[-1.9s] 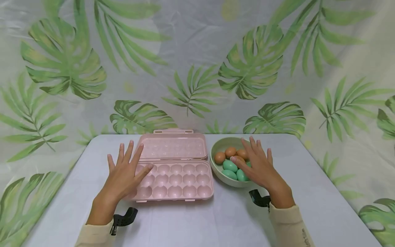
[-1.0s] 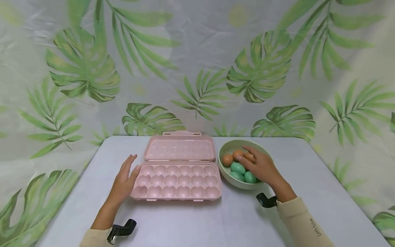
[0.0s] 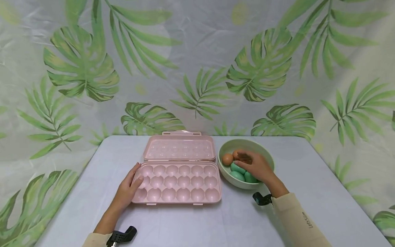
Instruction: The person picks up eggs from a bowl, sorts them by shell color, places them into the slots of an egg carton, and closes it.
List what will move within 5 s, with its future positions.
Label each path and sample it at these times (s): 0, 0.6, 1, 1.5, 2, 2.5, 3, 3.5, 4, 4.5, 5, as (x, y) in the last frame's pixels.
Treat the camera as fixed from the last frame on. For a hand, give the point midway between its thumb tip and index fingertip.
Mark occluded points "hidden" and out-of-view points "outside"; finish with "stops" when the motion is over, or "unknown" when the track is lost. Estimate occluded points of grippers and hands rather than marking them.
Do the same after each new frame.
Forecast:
green egg: (238, 167) (238, 167) (238, 167) (235, 169) (234, 170) (234, 170) (234, 169) (234, 165) (235, 161) stops
right hand: (238, 157) (237, 160) (236, 162) (235, 163) (231, 166) (231, 166) (232, 164) (233, 159) (234, 156) (237, 154) (238, 153)

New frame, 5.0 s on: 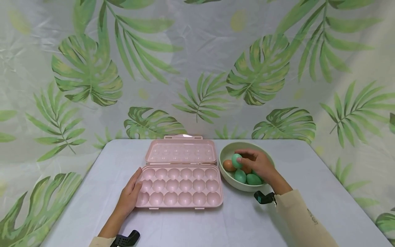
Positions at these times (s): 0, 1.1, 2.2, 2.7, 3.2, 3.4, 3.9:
green egg: (237, 161) (225, 164) (216, 170) (214, 173) (213, 177) stops
right hand: (239, 155) (226, 159) (217, 166) (216, 168) (214, 172) (214, 173) (214, 175)

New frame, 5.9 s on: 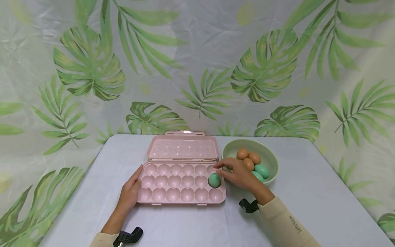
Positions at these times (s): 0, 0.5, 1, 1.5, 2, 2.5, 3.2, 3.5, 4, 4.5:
green egg: (257, 177) (257, 177) (257, 177) (257, 177) (257, 177) (257, 177) (257, 177) (241, 175) stops
right hand: (218, 169) (222, 165) (231, 163) (239, 161) (243, 163) (242, 166) (239, 168) (239, 171) (237, 174) (237, 174)

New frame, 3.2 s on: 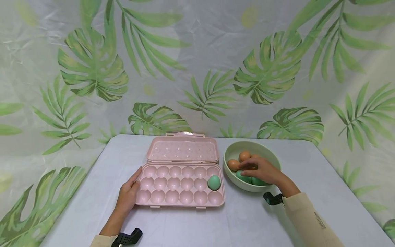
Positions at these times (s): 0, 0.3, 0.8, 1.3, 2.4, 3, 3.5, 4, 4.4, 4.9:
green egg: (243, 176) (243, 177) (243, 178) (243, 177) (243, 173) (242, 169) (241, 166) (238, 162) (232, 162) (223, 163)
right hand: (242, 170) (241, 173) (239, 176) (240, 176) (242, 170) (242, 164) (242, 160) (239, 157) (234, 157) (225, 158)

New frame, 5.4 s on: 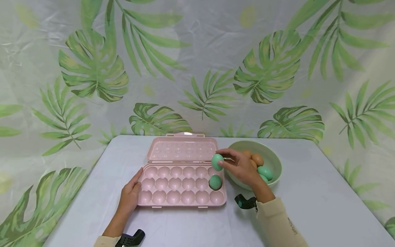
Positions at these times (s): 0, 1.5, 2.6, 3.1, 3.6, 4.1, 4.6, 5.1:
green egg: (218, 162) (210, 168) (205, 174) (204, 177) (203, 178) (203, 180) stops
right hand: (221, 157) (212, 164) (207, 170) (205, 172) (205, 174) stops

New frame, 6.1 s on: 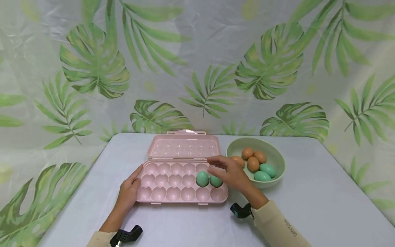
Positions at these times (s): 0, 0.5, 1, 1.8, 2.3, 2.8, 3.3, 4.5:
right hand: (210, 164) (222, 157) (235, 151) (243, 157) (250, 159) (255, 164) (256, 168) (254, 175)

